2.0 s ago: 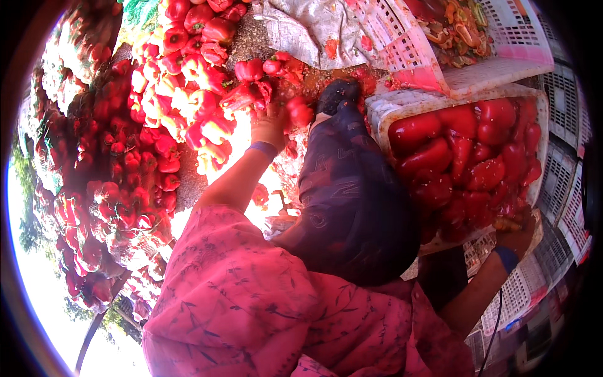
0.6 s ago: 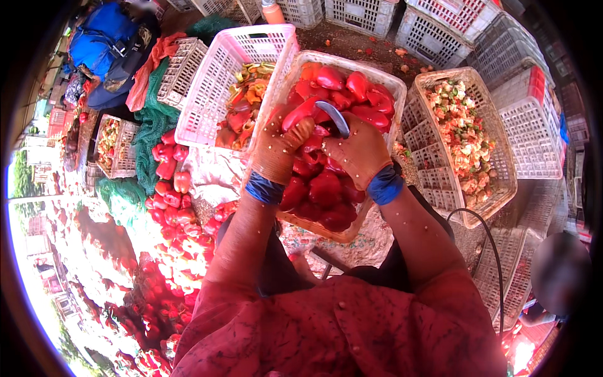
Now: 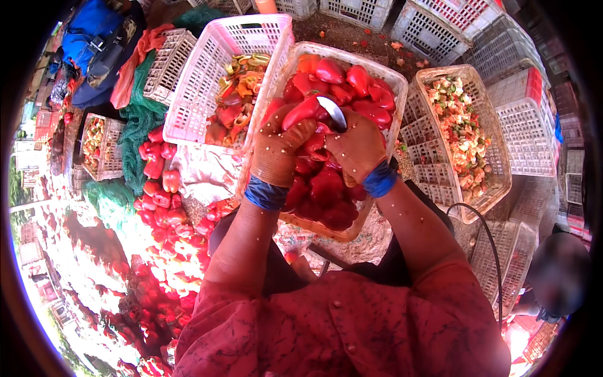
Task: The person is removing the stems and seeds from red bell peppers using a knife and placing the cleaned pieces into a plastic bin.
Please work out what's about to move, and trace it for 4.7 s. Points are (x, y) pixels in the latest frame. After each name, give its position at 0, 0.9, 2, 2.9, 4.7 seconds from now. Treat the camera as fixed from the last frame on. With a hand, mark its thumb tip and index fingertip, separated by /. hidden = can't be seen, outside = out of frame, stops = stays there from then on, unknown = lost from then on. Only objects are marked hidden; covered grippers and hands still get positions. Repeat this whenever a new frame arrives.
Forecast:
curved knife with wooden handle: (336, 116) (336, 132) (411, 105) (337, 144) (402, 108)
red bell pepper: (303, 113) (308, 123) (323, 165) (277, 102) hidden
left hand: (310, 123)/(305, 106) (311, 132)/(307, 119) (319, 141)/(329, 135) (279, 110)/(270, 98) (176, 131)/(176, 126)
right hand: (324, 137)/(325, 123) (319, 147)/(328, 140) (406, 100)/(395, 98) (337, 155)/(343, 146) (399, 106)/(403, 99)

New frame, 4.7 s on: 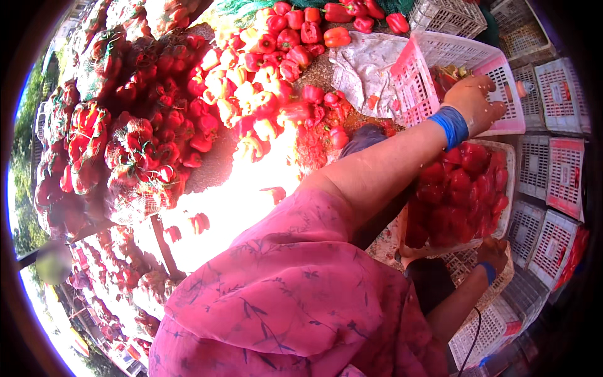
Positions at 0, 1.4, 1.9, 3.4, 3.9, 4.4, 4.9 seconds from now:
curved knife with wooden handle: (488, 245) (491, 264) (479, 242) (497, 227) (492, 220) (474, 214) (478, 237)
red bell pepper with long green stem: hidden (287, 104) (493, 210) (501, 216) (498, 204) (507, 203) (494, 212)
left hand: (502, 111)/(490, 94) (290, 104)/(286, 108) (478, 205)/(487, 196) (496, 223)/(511, 199) (506, 196)/(501, 193) (511, 187)/(515, 186) (498, 221)/(498, 195)
right hand: (489, 242)/(494, 244) (512, 264)/(507, 259) (507, 229)/(494, 211) (489, 230)/(502, 208) (487, 227)/(511, 212) (474, 220)/(481, 212) (501, 225)/(490, 212)

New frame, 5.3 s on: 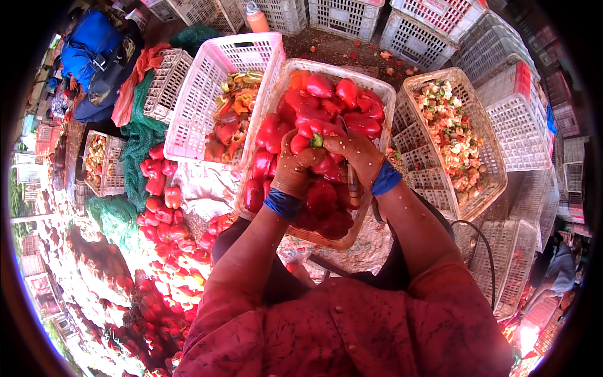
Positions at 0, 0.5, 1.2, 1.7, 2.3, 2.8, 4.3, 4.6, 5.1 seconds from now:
curved knife with wooden handle: (351, 162) (352, 144) (339, 183) (289, 102) (306, 126) (348, 132) (399, 149) (399, 96) (475, 324)
red bell pepper with long green stem: (317, 141) (319, 158) (291, 154) (230, 144) (286, 131) (322, 156) (301, 76) stops
left hand: (323, 157)/(302, 128) (310, 162)/(319, 132) (272, 163)/(285, 124) (213, 144)/(230, 131) (302, 144)/(273, 120) (316, 159)/(324, 136) (312, 89)/(282, 71) (248, 169)/(221, 150) (224, 248)/(180, 211)
right hand: (327, 139)/(318, 135) (340, 159)/(332, 153) (346, 124)/(326, 137) (285, 111)/(295, 95) (285, 140)/(290, 119) (334, 140)/(333, 118) (416, 111)/(403, 113) (391, 61)/(375, 59) (486, 319)/(488, 294)

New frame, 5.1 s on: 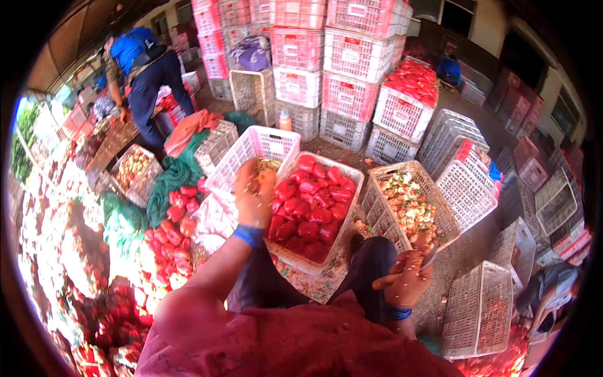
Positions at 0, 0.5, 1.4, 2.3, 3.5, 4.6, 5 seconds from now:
curved knife with wooden handle: (415, 267) (372, 234) hidden hidden (339, 191) (305, 202) (324, 182)
large red bell pepper with short stem: hidden hidden (203, 328) (200, 318) (294, 178) (284, 174) (304, 185)
left hand: (272, 175)/(259, 162) (213, 233)/(200, 229) (206, 331)/(201, 335) (202, 315)/(198, 317) (293, 182)/(286, 167) (270, 172)/(275, 169) (307, 188)/(300, 175)
right hand: (418, 252)/(414, 242) (384, 208)/(381, 191) (321, 208)/(320, 214) (309, 213)/(308, 219) (342, 172)/(335, 172) (304, 206)/(306, 210) (313, 182)/(314, 185)

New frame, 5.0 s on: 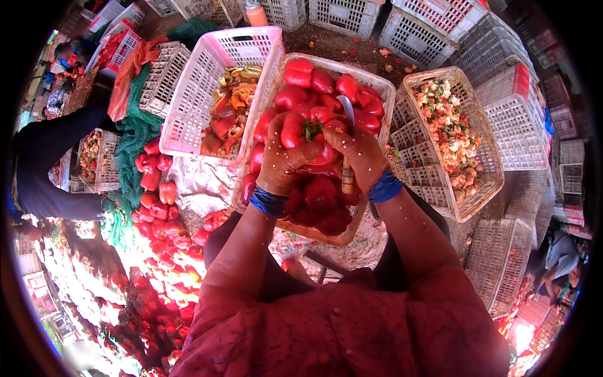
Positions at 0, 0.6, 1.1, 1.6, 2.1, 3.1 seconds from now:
curved knife with wooden handle: (349, 127) (353, 139) (348, 133) (356, 94) (352, 83) (343, 129)
large red bell pepper with short stem: (311, 137) (315, 162) (300, 159) (239, 135) (272, 134) (317, 143)
left hand: (318, 150)/(299, 115) (302, 166)/(310, 130) (277, 158)/(302, 120) (227, 131)/(236, 118) (287, 142)/(260, 107) (324, 159)/(313, 118)
right hand: (328, 133)/(327, 129) (339, 167)/(334, 156) (337, 147)/(323, 152) (332, 113)/(344, 99) (330, 96)/(343, 91) (322, 164)/(325, 145)

